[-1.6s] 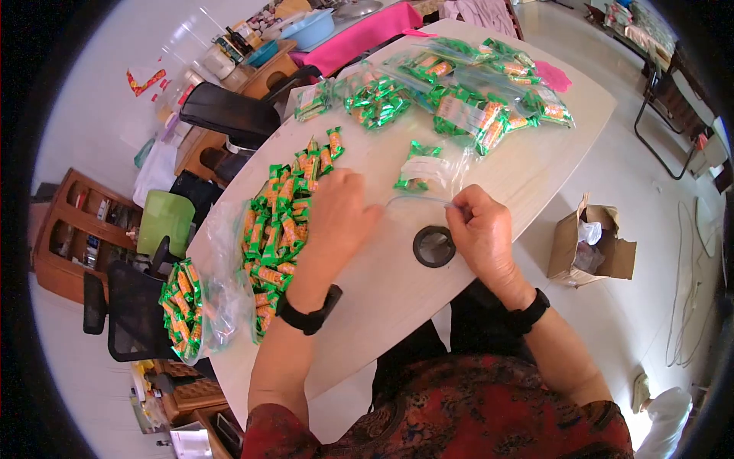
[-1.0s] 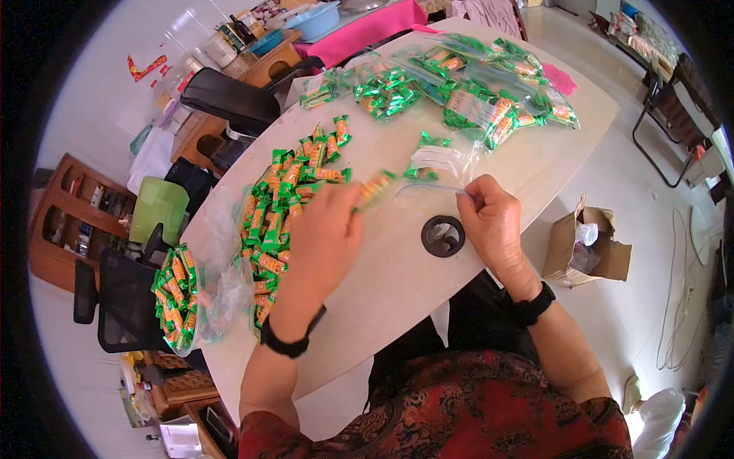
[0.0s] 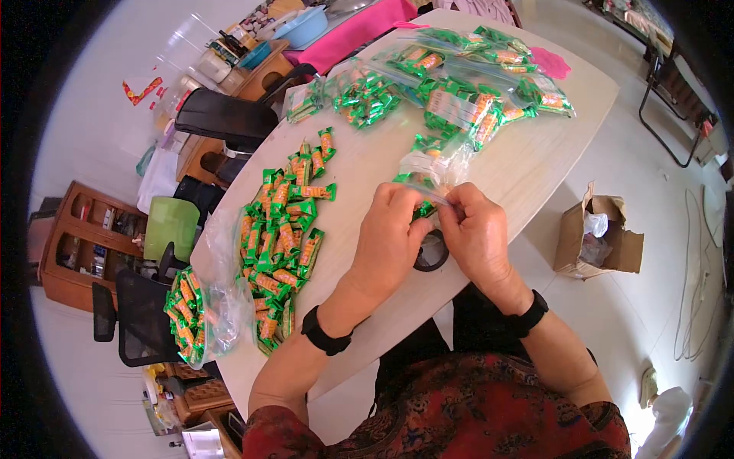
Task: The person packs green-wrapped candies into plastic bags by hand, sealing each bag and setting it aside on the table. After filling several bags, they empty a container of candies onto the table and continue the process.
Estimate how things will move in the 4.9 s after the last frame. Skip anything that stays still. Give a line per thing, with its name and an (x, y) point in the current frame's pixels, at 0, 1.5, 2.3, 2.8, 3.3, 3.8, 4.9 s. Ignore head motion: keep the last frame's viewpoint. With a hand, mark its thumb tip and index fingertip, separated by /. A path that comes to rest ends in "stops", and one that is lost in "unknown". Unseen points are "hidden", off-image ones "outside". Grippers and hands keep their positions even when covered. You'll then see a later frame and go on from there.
clear zip bag with white label: (436, 168) (407, 174) (404, 180) (406, 177) (409, 170) (409, 167) (403, 176)
green and orange wrapped candy: (315, 192) (315, 192) (332, 202) (426, 214) (439, 172) hidden hidden
left hand: (422, 223)/(420, 198) (419, 212)/(415, 213) (351, 244)/(350, 234) (421, 265)/(429, 258) (426, 213)/(430, 202) (418, 198)/(419, 172) (331, 203)/(335, 193)

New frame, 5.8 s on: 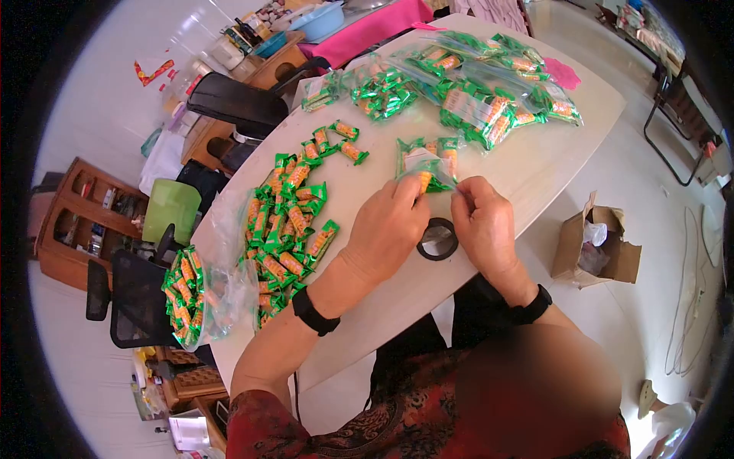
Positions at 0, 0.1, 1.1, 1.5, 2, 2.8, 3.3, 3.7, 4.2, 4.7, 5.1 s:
green and orange wrapped candy: (352, 153) (352, 153) (352, 153) (350, 139) (426, 241) (425, 209) (432, 196) hidden hidden hidden hidden
green and orange wrapped candy: (345, 131) (345, 131) (345, 131) (345, 131) (345, 131) (345, 131) (345, 131) (345, 131) (345, 131) (360, 132) (377, 134)
left hand: (413, 215)/(420, 201) (421, 216)/(420, 210) (383, 173)/(402, 154) (358, 164)/(363, 157) (405, 270)/(423, 255) (411, 250)/(421, 227) (425, 237)/(434, 218) (428, 187)/(433, 176) (411, 181)/(423, 157) (351, 139)/(350, 129) (356, 156)/(360, 144)

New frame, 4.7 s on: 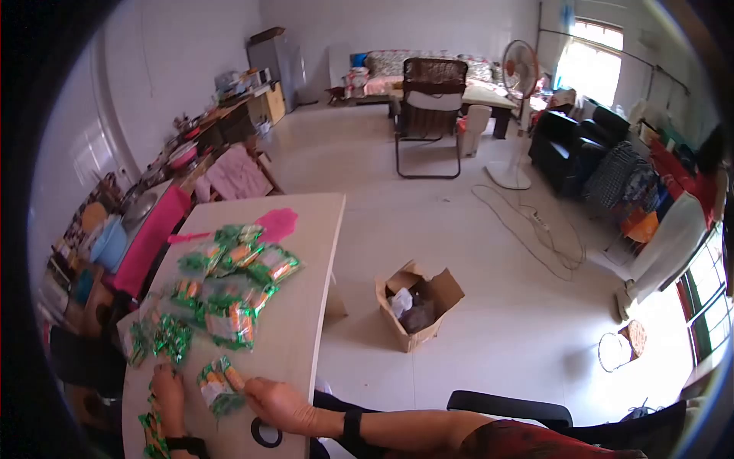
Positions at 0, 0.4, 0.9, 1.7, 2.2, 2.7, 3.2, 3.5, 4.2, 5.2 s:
green and orange wrapped candy: (173, 381) (181, 382) (233, 446) hidden hidden hidden hidden hidden hidden hidden
green and orange wrapped candy: hidden hidden hidden hidden hidden hidden (187, 432) (244, 430) (248, 409) hidden
left hand: (176, 379)/(170, 370) (181, 403)/(177, 396) outside/(233, 453) (245, 408)/(238, 395) (227, 390)/(223, 390) (189, 437)/(188, 434) (193, 437)/(189, 440) (257, 449)/(251, 445) (250, 422)/(247, 417) (234, 383)/(225, 375)

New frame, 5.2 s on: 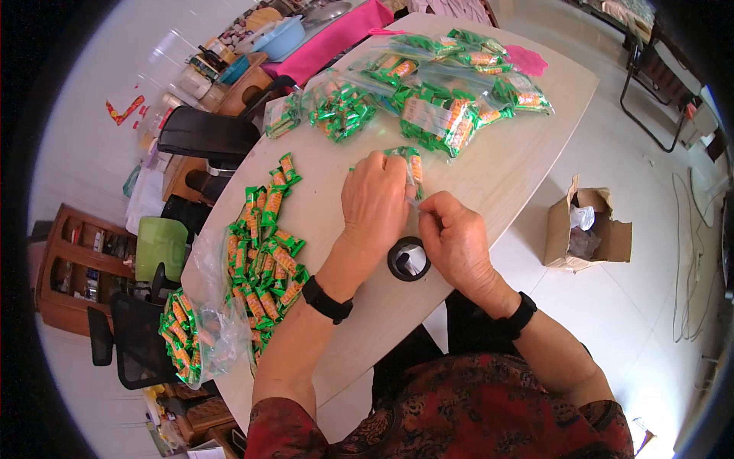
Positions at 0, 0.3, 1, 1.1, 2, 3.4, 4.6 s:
clear zip bag with white label: (398, 176) (390, 185) (365, 214) (355, 226) (391, 355) (430, 45) hidden
stack of empty clear bags: (216, 304) (216, 304) hidden hidden hidden hidden (237, 303)
left hand: (403, 188)/(400, 174) (372, 213)/(362, 190) (322, 220)/(325, 209) (316, 224)/(319, 212) (365, 316)/(342, 304) (119, 279)/(123, 274) (219, 275)/(219, 278)
right hand: (424, 214)/(427, 208) (431, 208)/(433, 201) (403, 210)/(390, 190) (397, 213)/(387, 197) (394, 319)/(405, 305) (444, 28)/(457, 28) (383, 221)/(373, 198)

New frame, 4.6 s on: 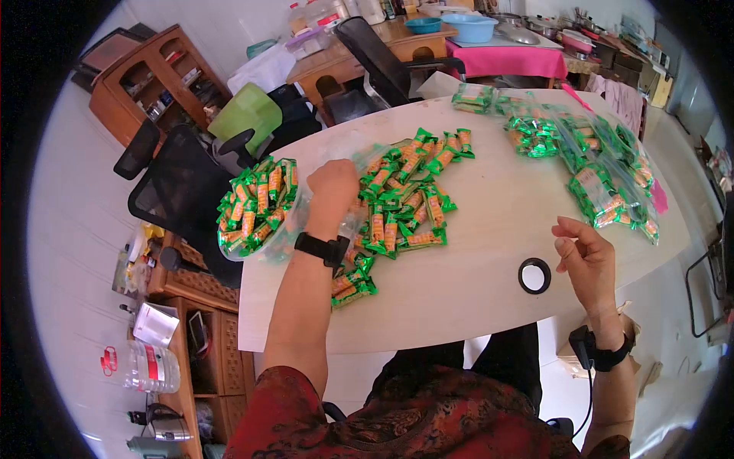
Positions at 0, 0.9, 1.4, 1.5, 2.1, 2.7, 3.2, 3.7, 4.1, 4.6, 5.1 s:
clear zip bag with white label: (350, 195) (560, 197) (560, 193) (558, 190) (534, 234) (573, 204) (546, 226) (528, 234) (531, 229) (536, 227) (535, 222)
green and orange wrapped candy: hidden hidden hidden hidden hidden hidden (351, 294) (351, 294) (351, 297) (447, 262) (458, 263)
stack of empty clear bags: (350, 212) (327, 210) (327, 210) (327, 210) (327, 210) (327, 210) (327, 210) (327, 210) (327, 210) (351, 219) (329, 211)
left hand: (347, 177)/(342, 179) (498, 198)/(507, 189) (529, 206)/(530, 214) (529, 203)/(529, 210) (525, 226)/(516, 230) (526, 233)/(513, 234) (519, 243)/(519, 231) (499, 263)/(496, 243) (340, 314)/(309, 272) (435, 276)/(420, 227) (339, 258)/(325, 227)
right hand: (558, 239)/(557, 219) (582, 201)/(565, 192) (558, 221)/(553, 219) (564, 215)/(556, 215) (530, 238)/(526, 236) (591, 225)/(601, 219) (550, 254)/(550, 240) (558, 263)/(559, 259) (563, 263)/(565, 262) (566, 260)/(569, 262) (561, 262)/(566, 269)

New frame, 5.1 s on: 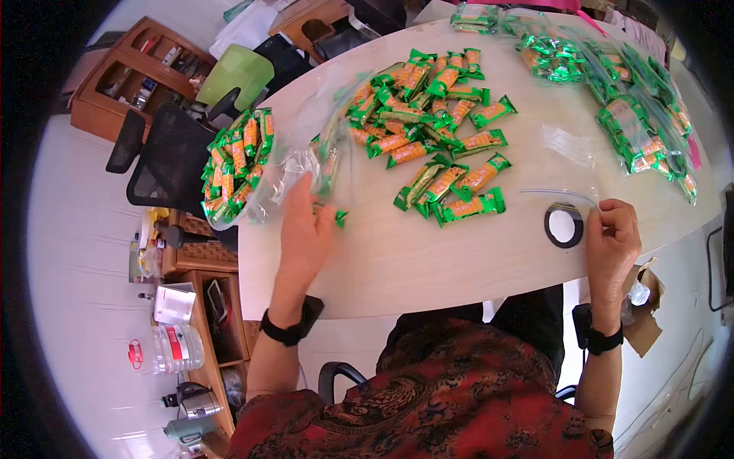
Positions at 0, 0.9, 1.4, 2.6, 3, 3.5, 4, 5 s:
clear zip bag with white label: (564, 158) (563, 158) (568, 160) (583, 166) (579, 158) (573, 156) (579, 157) (582, 159)
green and orange wrapped candy: (419, 184) (424, 182) (503, 224) (561, 138) (554, 138) (549, 139) (549, 139) (565, 125)
green and orange wrapped candy: (470, 207) (470, 207) hidden hidden hidden (494, 195) (561, 196) hidden
left hand: (329, 210)/(310, 176) (395, 211)/(404, 185) (484, 243)/(498, 225) (549, 173)/(568, 156) (540, 163)/(555, 135) (474, 196)/(485, 179) (546, 217)/(549, 198) (558, 184)/(584, 173)

